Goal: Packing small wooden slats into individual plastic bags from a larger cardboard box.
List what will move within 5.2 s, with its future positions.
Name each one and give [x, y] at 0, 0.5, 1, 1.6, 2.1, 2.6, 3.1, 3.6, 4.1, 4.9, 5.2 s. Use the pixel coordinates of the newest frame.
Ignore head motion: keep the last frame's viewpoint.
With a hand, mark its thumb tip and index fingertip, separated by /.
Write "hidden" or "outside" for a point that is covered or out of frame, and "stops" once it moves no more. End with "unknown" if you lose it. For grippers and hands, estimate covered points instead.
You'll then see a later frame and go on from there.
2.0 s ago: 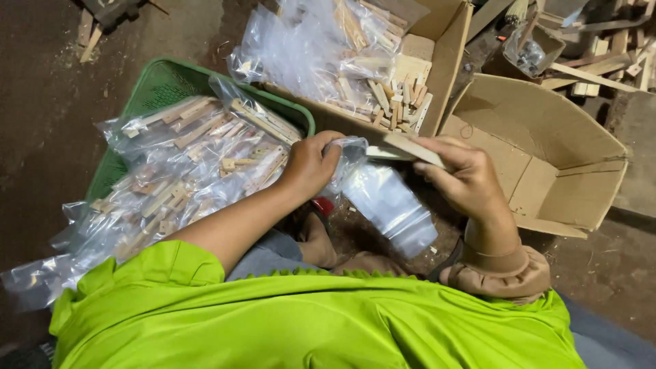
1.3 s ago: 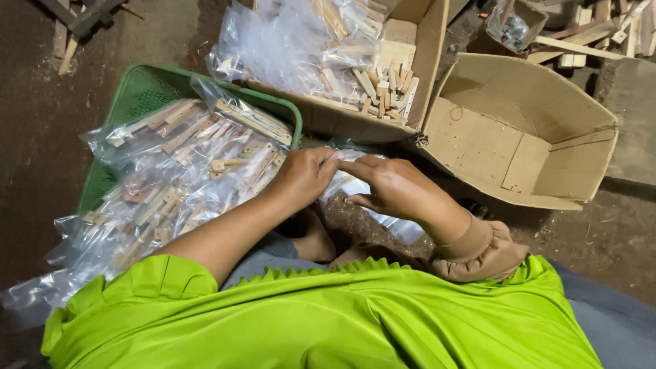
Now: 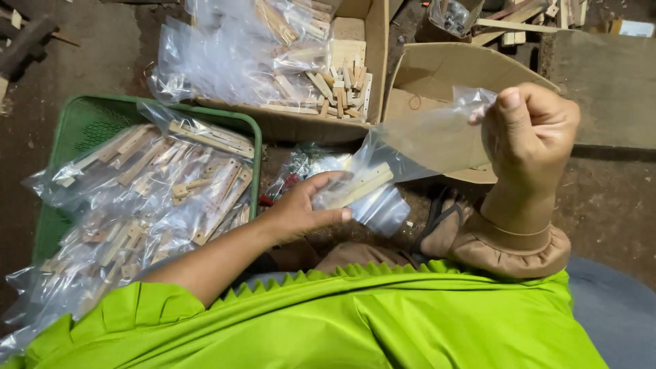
clear plastic bag: [410, 149] [450, 133] [512, 159] stops
pair of small wooden slats: [359, 188] [390, 166] [477, 158] stops
clear plastic bag: hidden hidden hidden hidden [346, 200] [330, 179] [323, 170] [315, 171] [288, 151] [294, 151] [296, 153]
left hand: [348, 217]/[352, 177] [313, 168]/[328, 179] [318, 184]/[315, 201] [312, 182]/[319, 186] [338, 226]/[339, 164] [288, 182]/[287, 181] [280, 171]/[261, 132] [297, 168]/[298, 172] [276, 153]/[279, 135] [282, 136]/[285, 127] [285, 137]/[290, 133]
right hand: [505, 93]/[488, 115] [586, 65]/[580, 79] [571, 147]/[586, 141] [393, 185]/[392, 179] [337, 194]/[342, 190] [380, 152]/[382, 147] [346, 154]/[344, 139] [324, 174]/[331, 172] [313, 110]/[316, 99] [371, 105]/[371, 95] [384, 110]/[386, 94]

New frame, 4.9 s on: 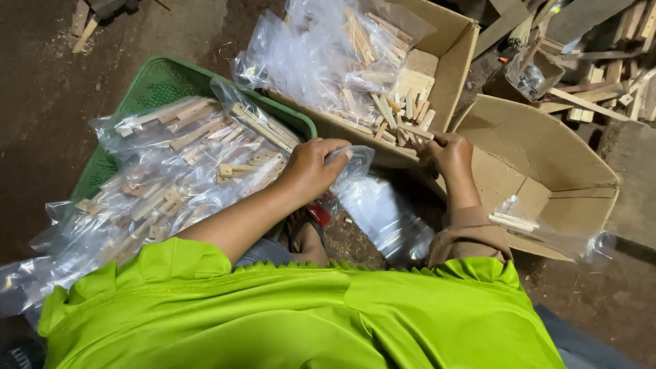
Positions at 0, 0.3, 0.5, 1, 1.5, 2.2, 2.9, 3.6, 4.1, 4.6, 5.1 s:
clear plastic bag: [348, 169] [351, 172] [350, 172] [358, 195] [393, 216] [430, 222] [541, 190] [548, 221] stops
pair of small wooden slats: [418, 133] [428, 134] [383, 166] [362, 197] [365, 207] [369, 222] [507, 170] [529, 201] stops
clear plastic bag: hidden hidden hidden hidden hidden hidden hidden hidden [412, 225] [384, 253] [366, 227]
left hand: [346, 155]/[351, 146] [350, 157]/[355, 154] [344, 152]/[351, 150] [363, 184]/[367, 187] [383, 250]/[394, 208] [380, 252]/[361, 250] [342, 221]/[337, 223] [345, 227]/[343, 215] [341, 232]/[343, 214] [369, 225]/[375, 213] [345, 213]/[344, 206]
right hand: [426, 143]/[428, 134] [448, 156]/[455, 142] [407, 184]/[409, 167] [365, 224]/[356, 214] [428, 204]/[428, 193] [533, 160]/[528, 173] [617, 172]/[614, 176] [418, 183]/[426, 184] [439, 222]/[440, 219] [382, 229]/[381, 210] [403, 198]/[410, 201]

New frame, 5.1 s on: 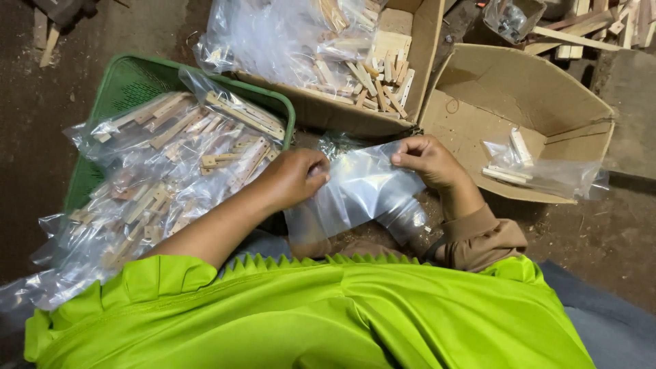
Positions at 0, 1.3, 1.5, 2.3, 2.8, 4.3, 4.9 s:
clear plastic bag: [351, 193] [306, 121] [309, 123] [307, 137] [332, 169] [414, 161] [446, 144]
pair of small wooden slats: hidden hidden hidden [392, 82] hidden [366, 196] [378, 177]
left hand: [326, 182]/[325, 175] [292, 117]/[302, 108] [300, 125]/[297, 123] [301, 127]/[303, 124] [327, 151]/[332, 148] [352, 185]/[360, 192] [316, 138]/[318, 146]
right hand: [384, 159]/[392, 160] [395, 97]/[394, 98] [387, 97]/[395, 98] [415, 95]/[420, 85] [334, 167]/[327, 158] [450, 136]/[459, 141] [585, 131]/[541, 168]

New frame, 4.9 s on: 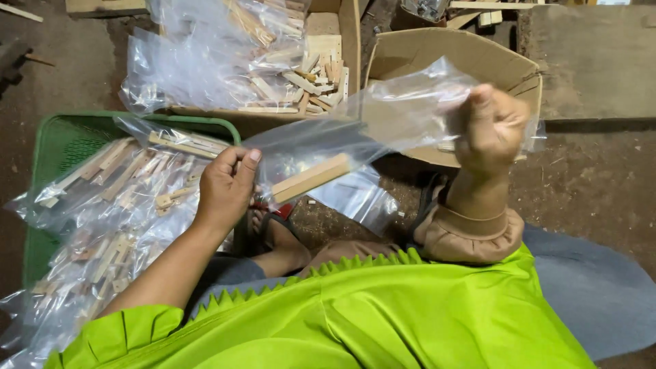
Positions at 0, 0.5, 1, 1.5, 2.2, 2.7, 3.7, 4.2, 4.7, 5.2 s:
clear plastic bag: [359, 133] [472, 95] [493, 97] stops
pair of small wooden slats: [311, 178] [453, 119] [456, 113] stops
clear plastic bag: hidden hidden hidden [356, 168] [300, 205] [294, 196] [289, 196] [292, 197] [274, 151] [245, 141]
left hand: [254, 152]/[259, 160] [269, 163]/[266, 178] [279, 160]/[278, 165] [277, 174]/[276, 175] [297, 194]/[301, 192] [282, 201]/[282, 167] [294, 190]/[279, 150] [291, 181]/[286, 185] [293, 191]/[276, 169] [218, 135]/[226, 121]
right hand: [487, 91]/[463, 134] [503, 55]/[497, 83] [359, 113]/[361, 114] [356, 164]/[355, 161] [310, 163]/[305, 125] [307, 170]/[310, 172] [282, 191]/[288, 191] [299, 170]/[305, 195] [303, 170]/[317, 176] [307, 89]/[315, 83]

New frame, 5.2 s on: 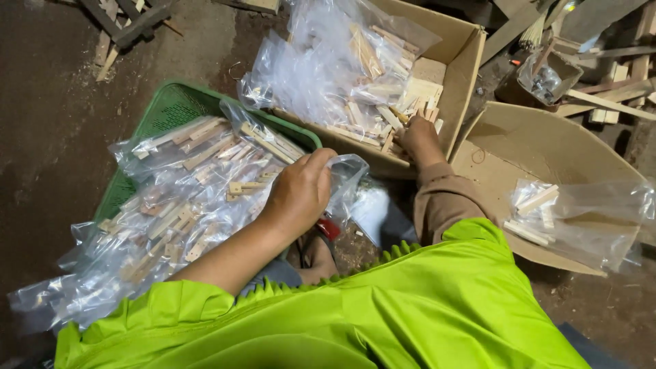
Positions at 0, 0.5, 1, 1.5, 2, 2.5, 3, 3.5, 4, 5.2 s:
clear plastic bag: [345, 182] [348, 182] [353, 186] [357, 212] [364, 218] [400, 220] [405, 237] [562, 184] [576, 194] [576, 194]
pair of small wooden slats: hidden [421, 118] [379, 187] [362, 214] [377, 227] [390, 238] [359, 239] [515, 163] [537, 188] [537, 188]
left hand: [324, 170]/[335, 158] [333, 167]/[337, 165] [340, 178]/[341, 184] [354, 205]/[347, 215] [358, 201]/[362, 211] [381, 295]/[383, 232] [370, 279]/[367, 264] [343, 239]/[334, 237] [347, 233]/[343, 224] [356, 268]/[388, 214]
right hand: [397, 134]/[405, 130] [435, 135]/[439, 130] [406, 212]/[408, 205] [371, 252]/[366, 265] [363, 253]/[354, 232] [418, 237]/[412, 234] [480, 239]/[473, 241] [624, 195]/[646, 184] [399, 226]/[403, 225] [351, 249]/[351, 243]

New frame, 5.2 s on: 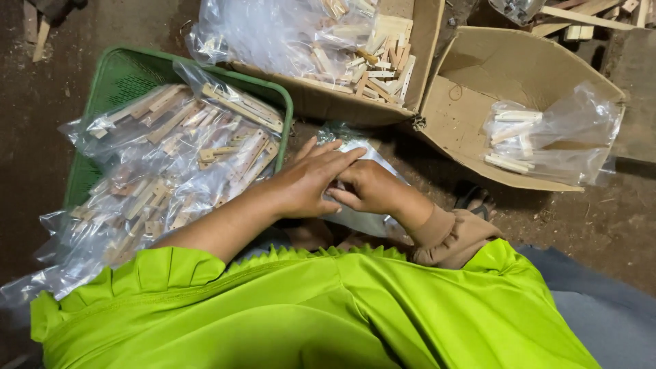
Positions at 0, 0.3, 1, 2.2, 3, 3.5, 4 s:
clear plastic bag: [361, 215] [344, 180] [325, 166] [327, 154] [302, 118] [304, 110] [307, 117]
pair of small wooden slats: hidden hidden hidden hidden hidden [384, 40] [367, 46]
left hand: [337, 209]/[363, 148] [315, 171]/[320, 166] [357, 197]/[333, 187] [318, 161]/[311, 153] [291, 113]/[289, 106] [293, 108]/[289, 109] [297, 108]/[294, 111]
right hand: [331, 192]/[331, 186] [383, 168]/[381, 159] [334, 151]/[346, 173] [340, 168]/[339, 152] [372, 66]/[372, 54] [379, 37]/[385, 25] [378, 57]/[370, 44]

